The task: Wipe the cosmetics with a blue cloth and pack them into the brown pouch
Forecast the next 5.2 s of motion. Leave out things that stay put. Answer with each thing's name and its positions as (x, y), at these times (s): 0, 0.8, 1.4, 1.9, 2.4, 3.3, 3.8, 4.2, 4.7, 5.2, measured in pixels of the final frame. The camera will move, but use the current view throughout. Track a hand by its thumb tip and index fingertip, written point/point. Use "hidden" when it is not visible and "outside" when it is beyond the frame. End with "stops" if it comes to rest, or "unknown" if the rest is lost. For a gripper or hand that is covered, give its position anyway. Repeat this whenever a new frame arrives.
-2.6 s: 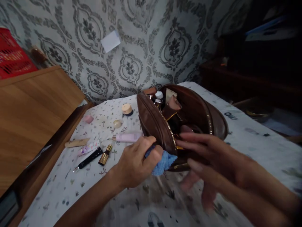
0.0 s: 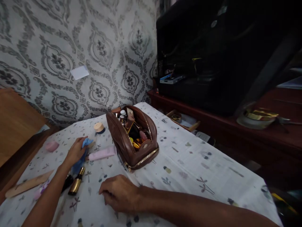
blue cloth: (83, 153) (88, 147) (83, 149) (85, 166) (96, 170) hidden hidden hidden (87, 196) (86, 196)
gold and black makeup bottle: (77, 180) (77, 180) (77, 180) (86, 183) (97, 187) (99, 189) (106, 184) (103, 179) (99, 175) (99, 173)
left hand: (86, 145)/(88, 138) (92, 144)/(91, 144) (83, 145)/(84, 146) (83, 171)/(84, 166) (91, 178)/(92, 171) unknown
right hand: (105, 197)/(97, 196) (105, 202)/(99, 196) (105, 194)/(99, 198) (104, 193)/(97, 199) (99, 188)/(98, 187) (98, 201)/(97, 187) (99, 191)/(95, 181) (98, 189)/(96, 178) (100, 176)/(98, 173) (101, 175)/(99, 169)

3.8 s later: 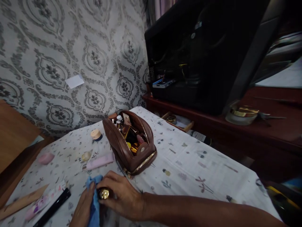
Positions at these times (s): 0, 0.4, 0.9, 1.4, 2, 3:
blue cloth: hidden hidden (84, 210) (84, 210) (83, 211) (112, 151)
gold and black makeup bottle: (104, 194) (101, 189) (97, 185) (96, 183) (93, 182) (148, 124)
right hand: (98, 203)/(92, 192) (96, 200)/(94, 188) (97, 186)/(95, 183) (99, 184)/(96, 178) (98, 183)/(87, 177) (151, 124)/(146, 117)

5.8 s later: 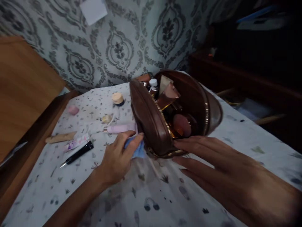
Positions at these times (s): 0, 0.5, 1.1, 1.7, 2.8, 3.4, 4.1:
blue cloth: (136, 147) (81, 144) (91, 138) (65, 147) (66, 162) (64, 160) (109, 167)
left hand: (126, 147)/(142, 134) (74, 139)/(79, 129) (85, 139)/(90, 135) (61, 137)/(67, 131) (73, 154)/(76, 153) (70, 150)/(70, 150) (110, 167)/(107, 170)
right hand: (191, 170)/(174, 162) (187, 173)/(168, 158) (107, 175)/(107, 183) (113, 172)/(113, 180) (115, 173)/(114, 181) (115, 171)/(114, 175) (112, 165)/(116, 160)

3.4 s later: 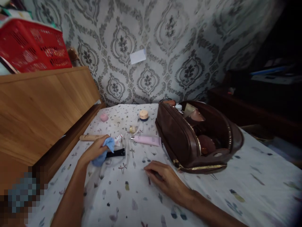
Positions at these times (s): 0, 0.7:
blue cloth: (104, 152) (142, 166)
left hand: (109, 145)/(109, 146) (143, 166)/(140, 169)
right hand: (147, 171)/(145, 175) (151, 162)/(148, 162)

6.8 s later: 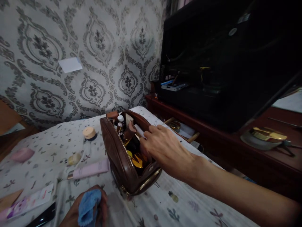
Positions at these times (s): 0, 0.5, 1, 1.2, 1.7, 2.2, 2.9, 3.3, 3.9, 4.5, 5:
blue cloth: (89, 207) (89, 210) (86, 219) (89, 218) (96, 214) outside (54, 209) outside outside outside outside
white tube with purple print: (29, 202) (29, 202) (29, 202) (29, 202) (29, 202) (29, 202) (29, 202) (38, 195) (33, 192) (80, 216) (83, 210)
left hand: (97, 203)/(102, 199) (96, 202)/(105, 202) (84, 199)/(103, 200) (92, 184)/(103, 197) (102, 195)/(108, 194) (81, 182)/(88, 164) (47, 184)/(63, 168) (18, 214)/(30, 194) (24, 208)/(22, 197) outside/(74, 216) outside/(79, 210)
right hand: (150, 145)/(148, 149) (147, 142)/(150, 151) outside outside outside outside outside outside outside outside/(96, 217) outside/(98, 219)

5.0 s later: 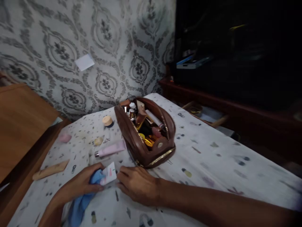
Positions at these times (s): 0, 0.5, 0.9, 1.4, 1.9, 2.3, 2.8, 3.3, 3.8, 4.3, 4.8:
blue cloth: (85, 197) (72, 188) (75, 185) (32, 221) (48, 206) (62, 193) (98, 175) (103, 179) (102, 173) (94, 175) (80, 192)
pink tube with silver cap: (110, 149) (110, 149) (110, 149) (110, 149) (110, 149) (110, 149) (112, 153) (113, 164) (114, 164) (105, 167) (98, 180)
white tube with purple print: (108, 175) (87, 162) (80, 167) stops
left hand: (103, 188)/(106, 175) (79, 168)/(85, 158) (67, 192)/(82, 174) (31, 218)/(39, 202) unknown
right hand: (116, 187)/(120, 182) (117, 197)/(112, 190) outside outside outside (106, 188)/(101, 183) (112, 176)/(108, 166) (109, 189)/(110, 169) (111, 188)/(111, 176) (116, 184)/(110, 173) (112, 187)/(108, 180)

